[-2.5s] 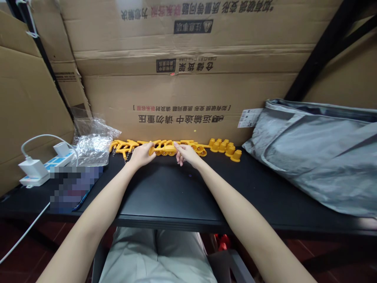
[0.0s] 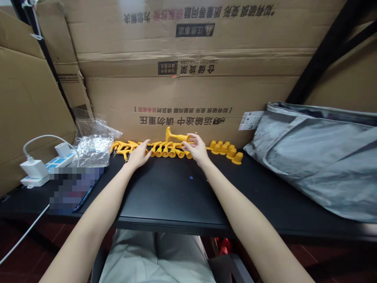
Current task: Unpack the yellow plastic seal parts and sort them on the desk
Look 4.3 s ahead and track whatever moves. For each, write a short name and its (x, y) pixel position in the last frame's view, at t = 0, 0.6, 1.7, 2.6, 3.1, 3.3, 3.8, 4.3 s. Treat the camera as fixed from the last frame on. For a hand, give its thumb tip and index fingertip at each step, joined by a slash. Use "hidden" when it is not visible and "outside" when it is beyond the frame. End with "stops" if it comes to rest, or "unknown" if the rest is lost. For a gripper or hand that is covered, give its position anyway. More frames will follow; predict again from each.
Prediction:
yellow plastic T-shaped part with flared end: (178, 138) (193, 145) (194, 146) (195, 147) (195, 147) (195, 147) (195, 147) hidden
yellow plastic handle with metal screw: hidden (133, 147) (128, 147) (130, 142) (130, 139) (131, 142) (138, 132) (147, 141)
yellow plastic cap: (237, 158) (237, 158) (237, 158) (237, 158) (237, 158) (238, 156) (241, 148) (193, 135)
left hand: (151, 151)/(150, 140) (143, 151)/(145, 151) (133, 155)/(135, 150) (132, 151)/(133, 144) (133, 146)/(134, 141) (133, 143)/(134, 143) (140, 134)/(141, 135) (152, 144)/(151, 142)
right hand: (182, 142)/(185, 135) (189, 152)/(181, 148) (186, 156)/(179, 146) (192, 147)/(189, 139) (225, 156)/(231, 152) (223, 157)/(228, 155) (225, 149)/(229, 145) (187, 139)/(186, 139)

